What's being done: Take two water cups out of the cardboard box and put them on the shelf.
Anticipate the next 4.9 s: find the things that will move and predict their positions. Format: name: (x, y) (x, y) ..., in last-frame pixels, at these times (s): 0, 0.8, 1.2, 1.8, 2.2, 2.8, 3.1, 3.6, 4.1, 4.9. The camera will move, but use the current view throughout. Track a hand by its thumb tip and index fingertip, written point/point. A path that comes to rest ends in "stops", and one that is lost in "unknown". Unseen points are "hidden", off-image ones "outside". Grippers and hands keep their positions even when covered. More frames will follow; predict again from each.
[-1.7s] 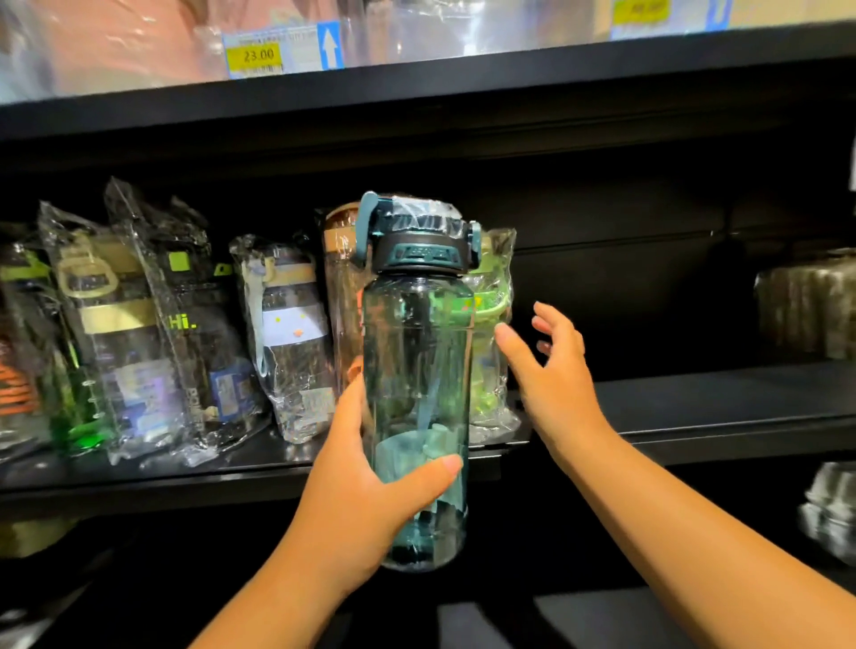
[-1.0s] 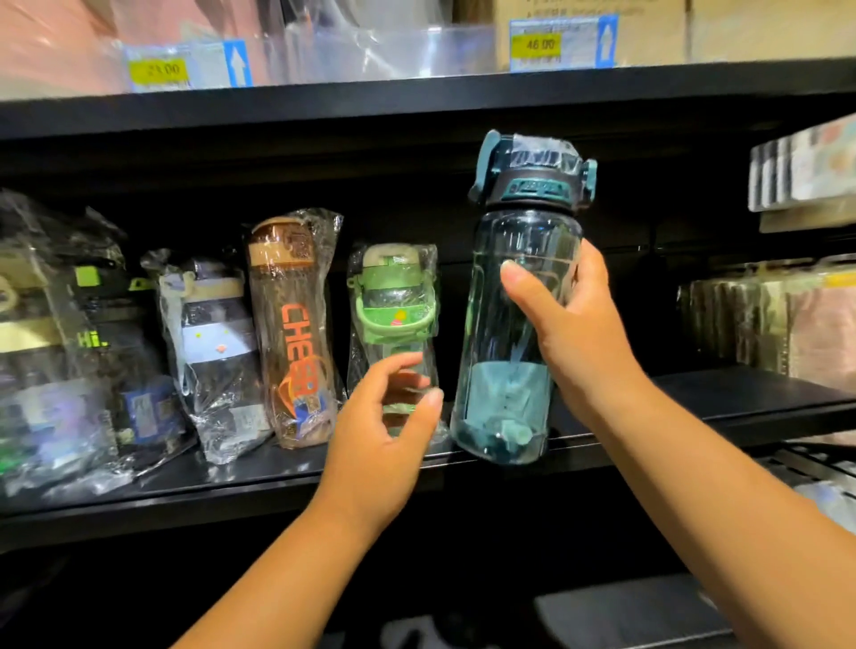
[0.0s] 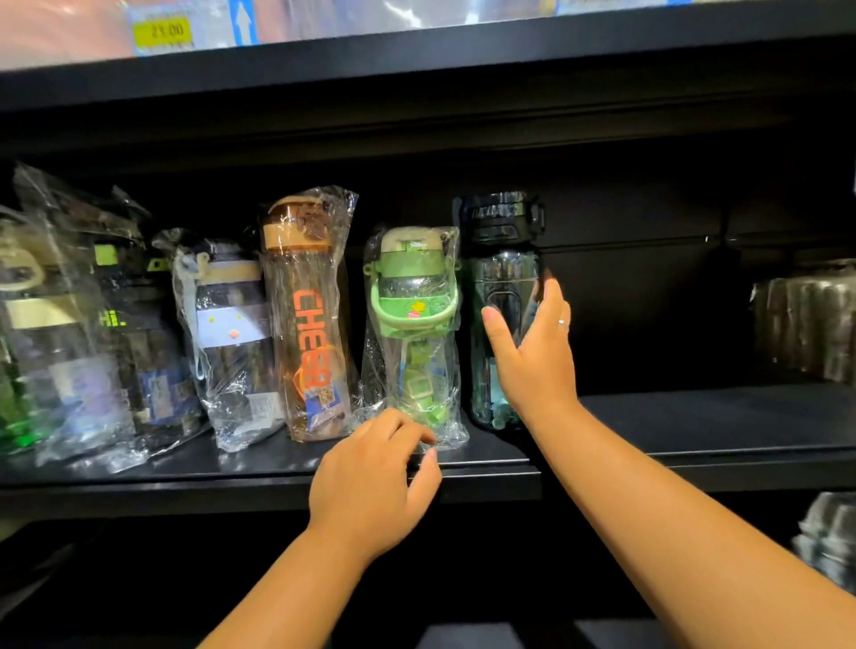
dark teal transparent bottle: (504, 310) (468, 372) stops
left hand: (429, 452)/(430, 450) outside outside outside outside outside outside outside outside outside
right hand: (490, 307)/(552, 271) outside outside outside outside outside outside outside outside outside

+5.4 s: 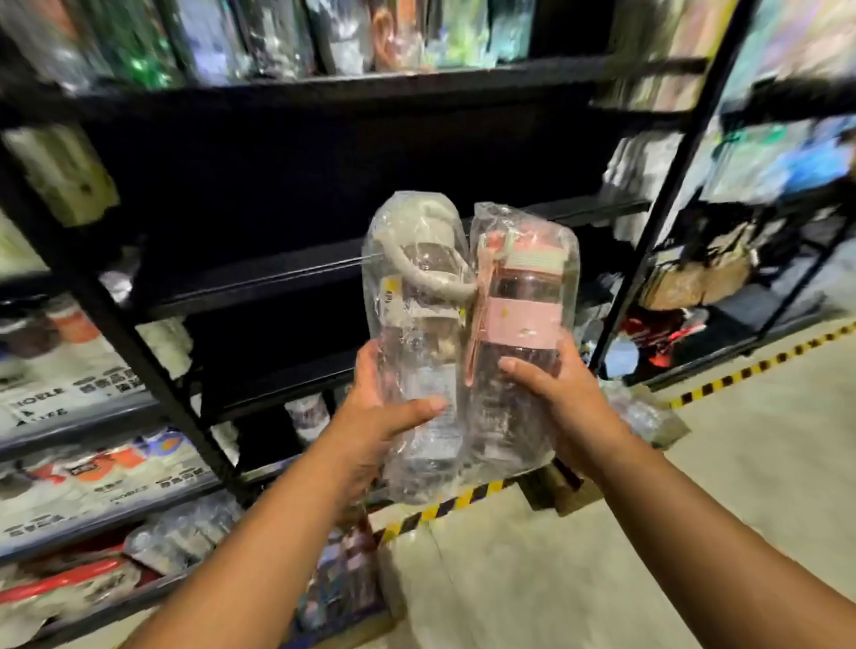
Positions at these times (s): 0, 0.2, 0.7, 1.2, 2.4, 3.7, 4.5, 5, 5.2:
wrapped clear bottle with cream lid and handle: (419, 341) (485, 224) (548, 39) outside outside outside outside outside hidden
wrapped bottle with pink band and coral strap: (520, 341) (600, 227) (649, 19) outside outside outside outside outside hidden
left hand: (446, 411)/(404, 336) (522, 291)/(468, 211) (580, 60)/(529, 9) outside outside (572, 49)/(560, 65) (572, 50)/(557, 66) (528, 192)/(505, 167) (478, 305)/(442, 283)
right hand: (498, 364)/(518, 322) (583, 239)/(594, 209) (634, 27)/(650, 4) outside outside outside outside (535, 185)/(525, 165) (482, 279)/(466, 264)

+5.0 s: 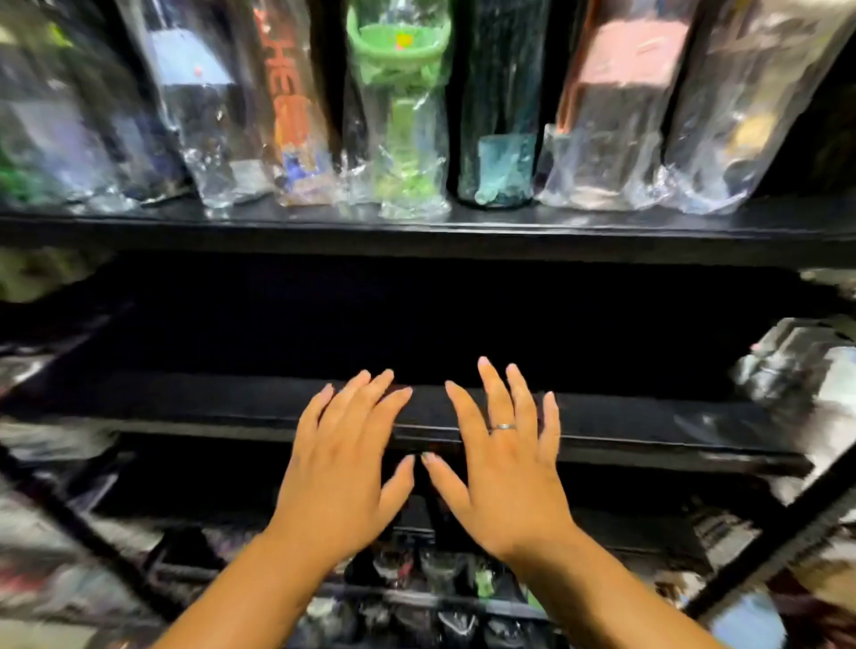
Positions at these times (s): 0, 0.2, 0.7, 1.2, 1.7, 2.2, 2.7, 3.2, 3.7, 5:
left hand: (412, 460)/(401, 394) outside/(222, 565) outside outside outside outside outside outside outside outside
right hand: (428, 452)/(455, 391) (260, 604)/(300, 529) outside outside outside outside outside outside outside outside

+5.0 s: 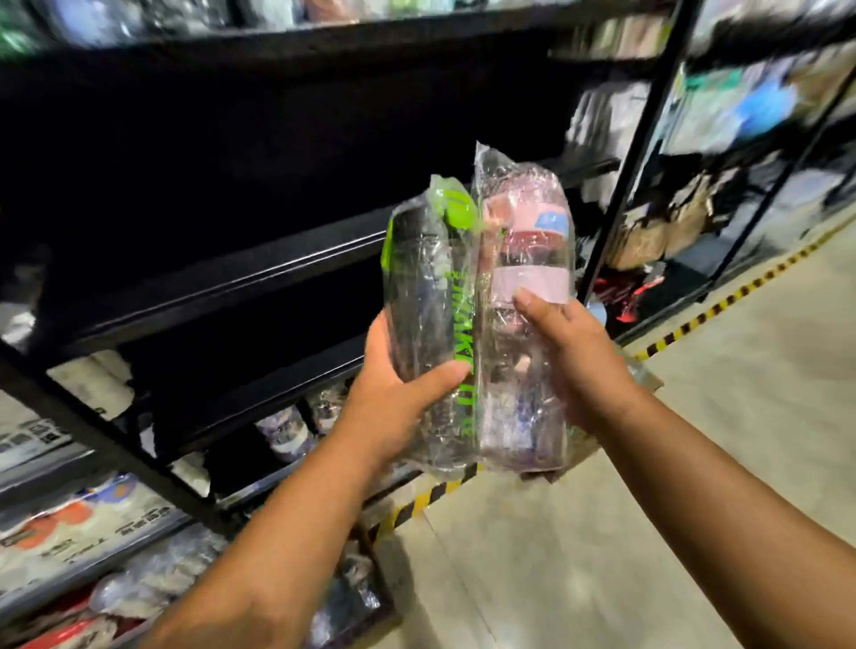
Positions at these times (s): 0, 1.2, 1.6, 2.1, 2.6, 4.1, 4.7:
wrapped smoky bottle with lime green lettering: (433, 328) outside outside outside outside (639, 68) (611, 94)
wrapped pink bottle with blue latch: (526, 314) outside outside outside outside outside outside
left hand: (474, 370)/(415, 298) outside outside outside outside (574, 145)/(558, 137) (550, 179)/(527, 183)
right hand: (507, 299)/(501, 292) outside outside outside outside (630, 70)/(643, 61) (593, 103)/(615, 87)

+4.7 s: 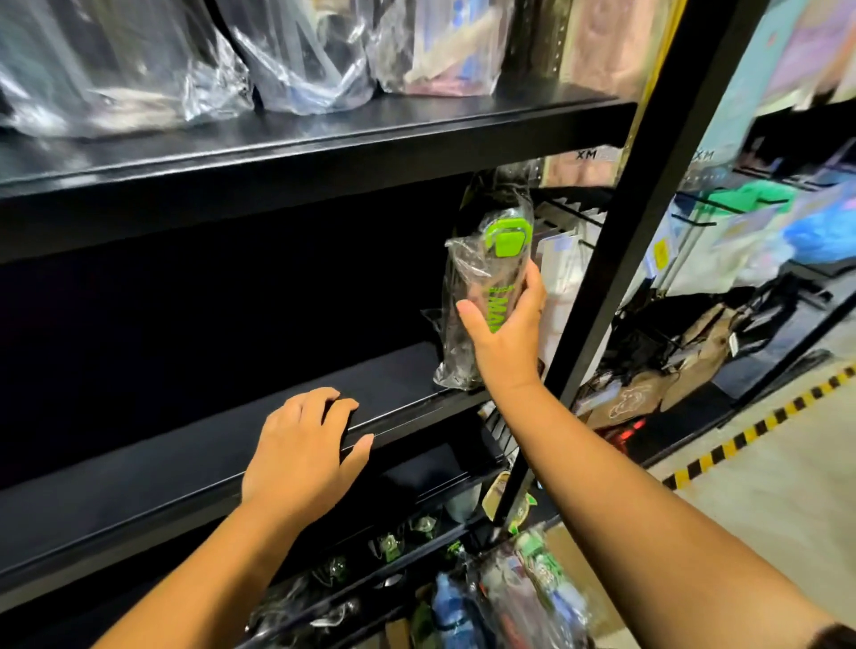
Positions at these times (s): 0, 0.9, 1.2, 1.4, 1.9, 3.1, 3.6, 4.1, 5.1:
wrapped smoky bottle with lime green lettering: (486, 294) (474, 256) stops
left hand: (365, 437)/(344, 416) (360, 438)/(339, 417) (361, 441)/(341, 414) (340, 479)/(326, 430) outside outside outside outside outside
right hand: (455, 301)/(516, 259) (454, 323)/(504, 279) (459, 330)/(507, 292) (442, 392)/(477, 354) outside outside outside outside outside

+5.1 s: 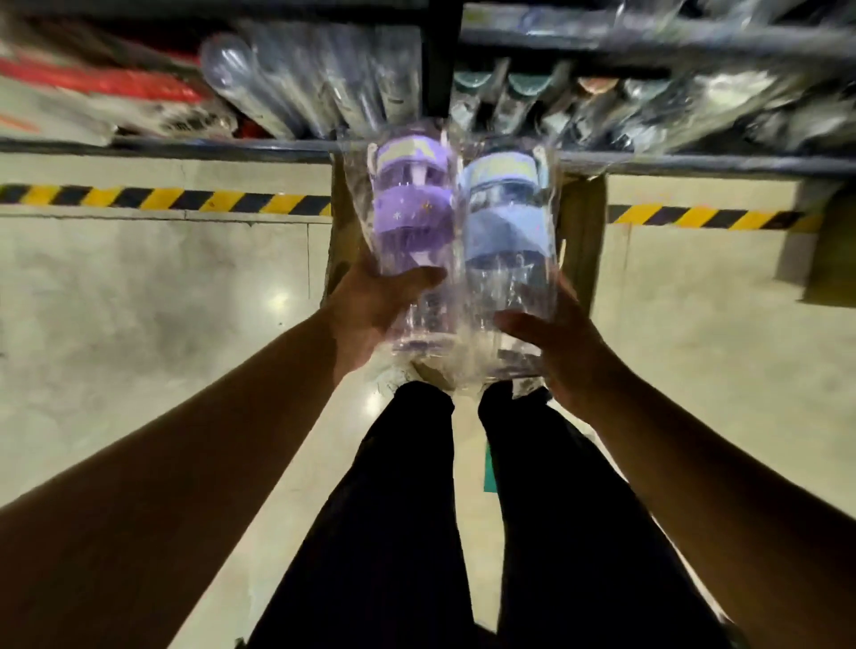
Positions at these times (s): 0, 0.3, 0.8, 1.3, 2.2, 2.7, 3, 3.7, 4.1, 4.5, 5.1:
wrapped clear bottle with light blue band: (507, 261) (595, 268) outside hidden hidden hidden hidden hidden hidden hidden hidden
wrapped clear bottle with purple band: (415, 241) (456, 206) hidden hidden hidden hidden hidden hidden hidden hidden hidden
left hand: (444, 285)/(431, 254) (594, 382)/(493, 190) unknown
right hand: (482, 329)/(499, 273) (758, 632)/(755, 309) unknown

